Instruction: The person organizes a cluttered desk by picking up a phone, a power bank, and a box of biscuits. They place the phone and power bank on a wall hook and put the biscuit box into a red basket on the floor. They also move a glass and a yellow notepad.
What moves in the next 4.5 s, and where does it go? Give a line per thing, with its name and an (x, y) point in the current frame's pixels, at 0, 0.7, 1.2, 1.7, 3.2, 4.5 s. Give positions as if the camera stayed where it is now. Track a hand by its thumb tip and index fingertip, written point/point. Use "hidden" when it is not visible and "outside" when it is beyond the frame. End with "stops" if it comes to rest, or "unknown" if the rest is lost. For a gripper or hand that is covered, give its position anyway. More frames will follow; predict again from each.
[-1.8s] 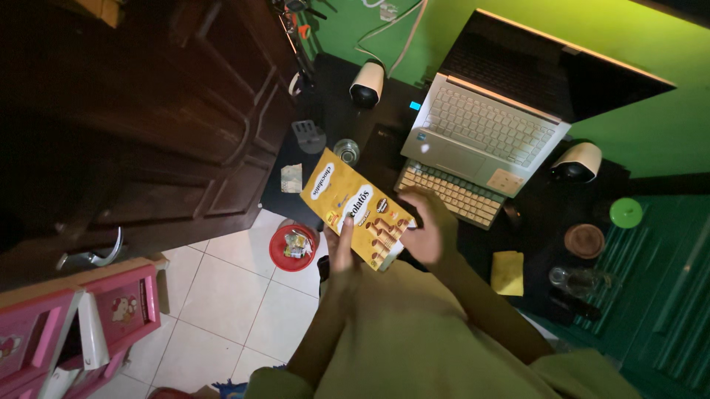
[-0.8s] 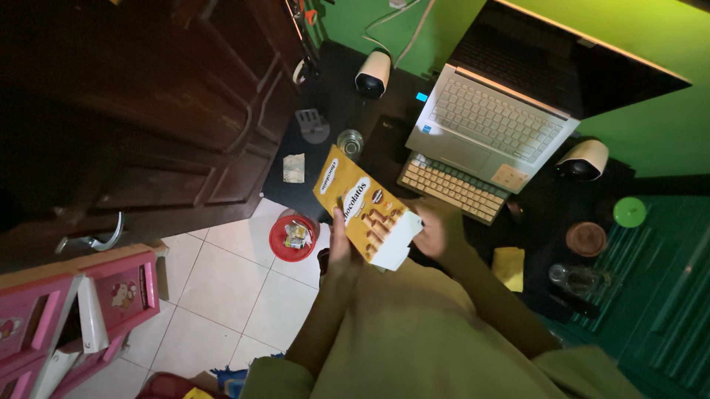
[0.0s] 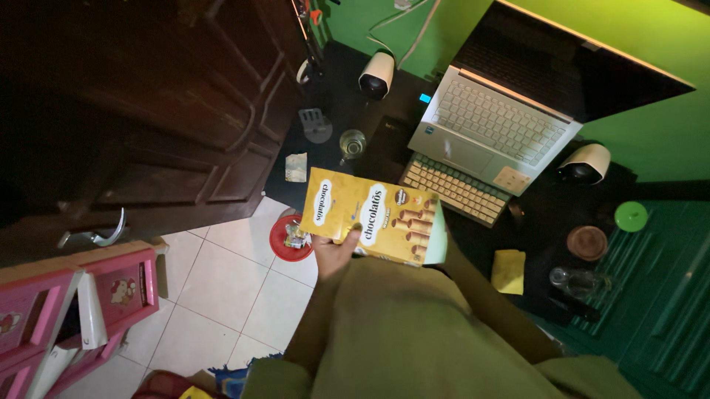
yellow Chocolatos biscuit box: (373, 217) (364, 213) (362, 213) (366, 217) (331, 201) (262, 309)
left hand: (357, 229)/(351, 216) (339, 210)/(341, 207) (340, 214)/(341, 209) (343, 215)/(345, 206) (319, 205)/(314, 193) (231, 307)/(240, 291)
right hand: (422, 221)/(415, 208) (424, 231)/(416, 200) (422, 229)/(415, 200) (420, 221)/(421, 209) (374, 230)/(384, 206) (297, 371)/(289, 339)

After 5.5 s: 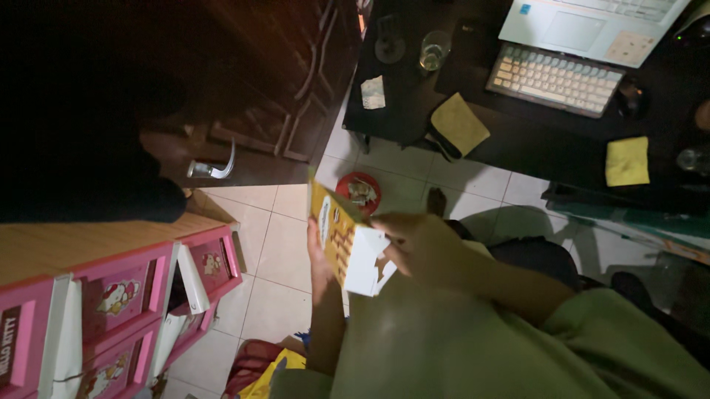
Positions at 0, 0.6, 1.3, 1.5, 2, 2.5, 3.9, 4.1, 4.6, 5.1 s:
yellow Chocolatos biscuit box: (348, 242) (386, 232) (399, 227) (401, 227) (427, 257) (433, 268) (431, 235) (435, 240) (440, 237) (440, 237)
left hand: (312, 218)/(335, 203) (403, 259)/(375, 216) (413, 248)/(408, 235) (411, 245)/(410, 238) (409, 258)/(405, 253) (428, 269)/(406, 219) (408, 236)/(422, 222) (410, 238)/(425, 219) (446, 267)/(439, 260) (445, 266)/(434, 260)
right hand: (385, 247)/(373, 220) (407, 240)/(404, 223) (424, 235)/(420, 226) (425, 234)/(420, 224) (435, 235)/(431, 229) (424, 232)/(423, 228) (446, 263)/(436, 238) (449, 274)/(443, 240) (464, 293)/(461, 265) (467, 282)/(457, 256)

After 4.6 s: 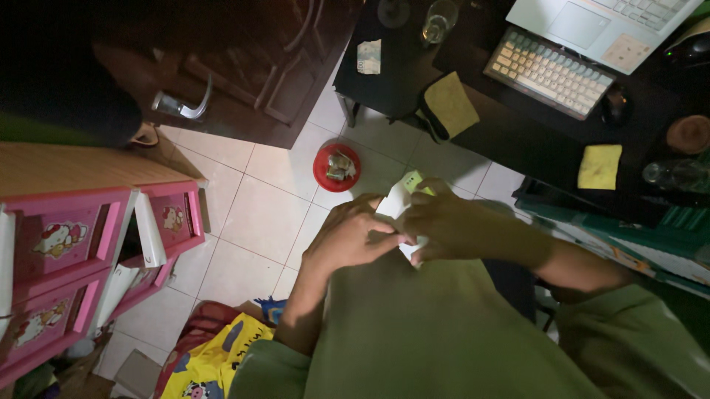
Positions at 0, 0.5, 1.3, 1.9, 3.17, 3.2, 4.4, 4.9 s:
yellow Chocolatos biscuit box: (404, 213) (403, 213) (412, 216) (424, 216) (389, 172) (388, 171) (396, 167) (416, 196)
left hand: (404, 244)/(400, 236) (403, 242)/(394, 235) (399, 233)/(394, 229) (405, 256)/(411, 242) (369, 178)/(367, 164) (369, 178)/(366, 163) (384, 192)/(381, 174) (416, 210)/(405, 191)
right hand: (415, 269)/(418, 243) (420, 260)/(416, 234) (427, 264)/(431, 249) (432, 247)/(436, 232) (417, 167)/(418, 152) (417, 167)/(417, 154) (426, 160)/(422, 156) (410, 198)/(406, 196)

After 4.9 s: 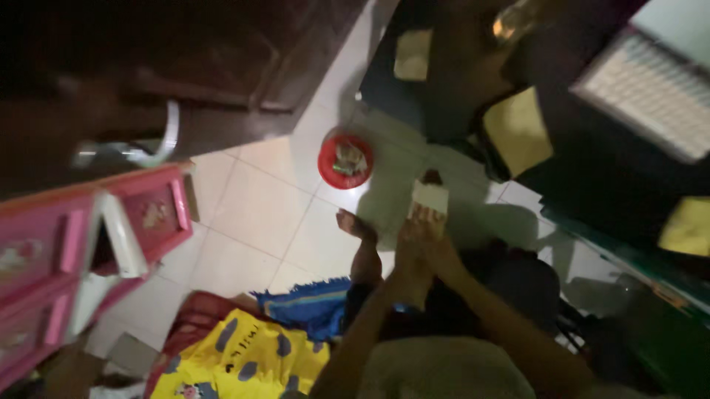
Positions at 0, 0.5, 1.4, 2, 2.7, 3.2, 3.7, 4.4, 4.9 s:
yellow Chocolatos biscuit box: (425, 227) (380, 216) (357, 183) (347, 179) (344, 194) stops
left hand: (423, 247)/(413, 222) (374, 205)/(361, 206) (348, 198)/(343, 184) (344, 187)/(335, 184) (343, 209)/(349, 199) (363, 224)/(368, 214) (443, 255)/(430, 231) (490, 261)/(483, 229) (584, 300)/(596, 285)
right hand: (417, 229)/(412, 222) (381, 208)/(380, 207) (360, 162)/(362, 164) (374, 165)/(372, 169) (381, 206)/(374, 200) (410, 231)/(394, 220) (518, 277)/(502, 258) (629, 387)/(620, 363) (678, 386)/outside

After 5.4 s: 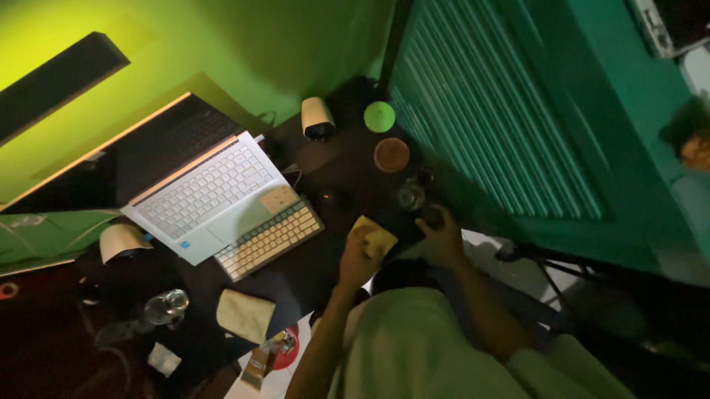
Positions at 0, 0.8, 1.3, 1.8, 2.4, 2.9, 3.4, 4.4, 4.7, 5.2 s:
clear empty glass mug: (412, 195) (404, 200) (376, 244) (339, 277) (325, 305) (323, 309) (326, 320) (237, 387) outside outside
glass mug with brown tea residue: (423, 177) (423, 177) (423, 177) (423, 177) (414, 193) (389, 196) (346, 243) (260, 327) (267, 332) (270, 390)
left hand: (381, 248)/(372, 229) (420, 202)/(409, 193) (385, 256)/(364, 231) (347, 291)/(319, 272) (332, 320)/(302, 305) (330, 328)/(300, 311) (331, 344)/(302, 322) outside/(210, 393) outside outside
right hand: (416, 219)/(431, 204) (437, 244)/(445, 233) (416, 201)/(419, 182) (414, 171)/(408, 180) (398, 178)/(378, 187) (363, 209)/(365, 215) (342, 268)/(347, 278) (264, 348)/(265, 352) (274, 351)/(274, 362) outside

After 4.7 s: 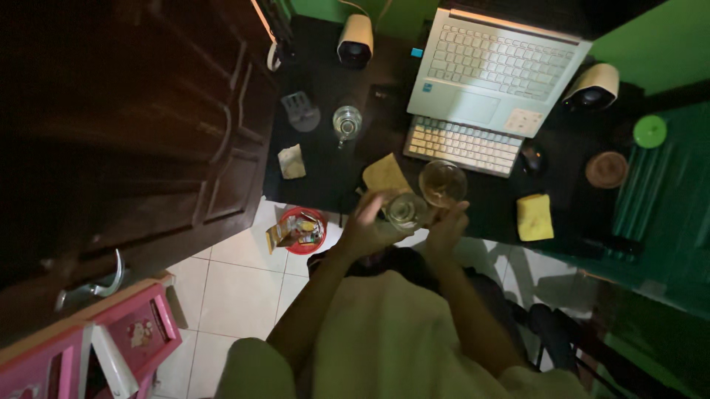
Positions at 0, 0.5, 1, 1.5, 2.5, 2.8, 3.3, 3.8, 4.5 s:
clear empty glass mug: (404, 212) (352, 284) (291, 350) (291, 312) (292, 285) (291, 280) (288, 273) hidden hidden
glass mug with brown tea residue: (443, 184) (396, 226) (318, 303) (294, 290) (289, 275) (287, 272) (287, 262) (281, 272) hidden
left hand: (408, 230)/(394, 192) (364, 299)/(346, 265) (303, 358)/(286, 333) (299, 321)/(283, 306) (295, 291)/(284, 279) (293, 286)/(284, 275) (290, 282)/(279, 269) (296, 284)/(272, 273) (318, 246)/(317, 243)
right hand: (466, 202)/(437, 209) (409, 239)/(398, 251) (329, 314)/(332, 314) (303, 301)/(306, 298) (289, 281)/(291, 275) (287, 278)/(288, 272) (288, 269)/(290, 266) (289, 271)/(290, 268) (334, 212)/(336, 206)

